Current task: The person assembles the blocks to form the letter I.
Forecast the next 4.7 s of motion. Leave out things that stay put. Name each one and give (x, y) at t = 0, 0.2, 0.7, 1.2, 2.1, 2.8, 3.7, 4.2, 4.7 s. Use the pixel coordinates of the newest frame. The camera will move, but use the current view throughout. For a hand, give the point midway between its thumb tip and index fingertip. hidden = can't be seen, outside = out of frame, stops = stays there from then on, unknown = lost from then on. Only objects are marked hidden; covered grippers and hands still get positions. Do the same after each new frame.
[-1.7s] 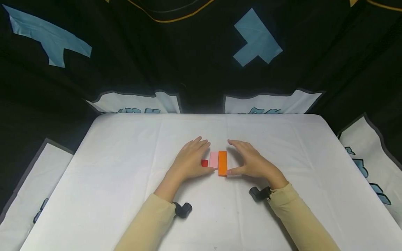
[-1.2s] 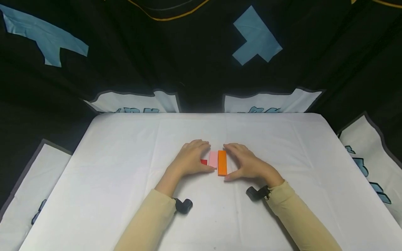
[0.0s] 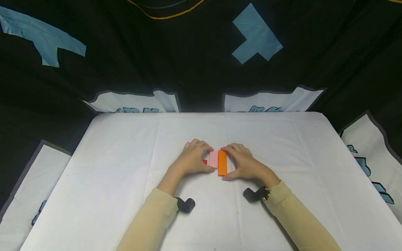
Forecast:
long orange block: (222, 163) (222, 163) (224, 162) (225, 161) (227, 168) (227, 180) (229, 188) stops
pink block: (214, 159) (213, 159) (214, 158) (208, 154) (199, 152) stops
left hand: (209, 159) (209, 159) (209, 158) (204, 155) (195, 153) stops
right hand: (216, 163) (216, 163) (217, 163) (219, 161) (221, 168) (221, 180) (222, 187) stops

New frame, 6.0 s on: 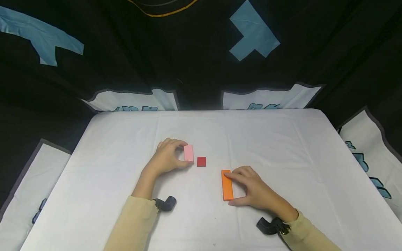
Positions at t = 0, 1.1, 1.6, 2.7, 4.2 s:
pink block: (189, 153) (198, 149) (209, 149) (222, 154) (224, 158)
left hand: (185, 154) (194, 150) (205, 150) (218, 153) (219, 158)

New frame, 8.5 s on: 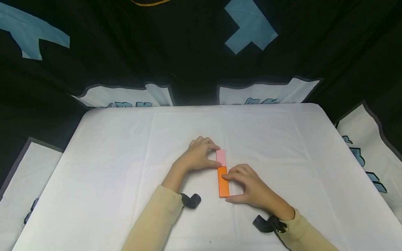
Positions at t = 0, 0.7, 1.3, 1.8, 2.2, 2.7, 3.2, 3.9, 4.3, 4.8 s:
left hand: (216, 157) (215, 157) (216, 157) (215, 157) (215, 157) (209, 154) (195, 155) (194, 158) stops

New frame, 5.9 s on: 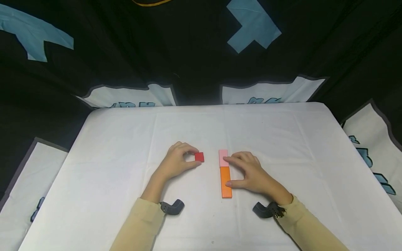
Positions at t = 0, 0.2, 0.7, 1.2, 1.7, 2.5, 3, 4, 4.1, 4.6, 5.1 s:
small red cube: (199, 157) (199, 155) (203, 149) (208, 142) (217, 137) (220, 136) stops
left hand: (195, 157) (195, 156) (198, 150) (204, 142) (213, 137) (215, 136) unknown

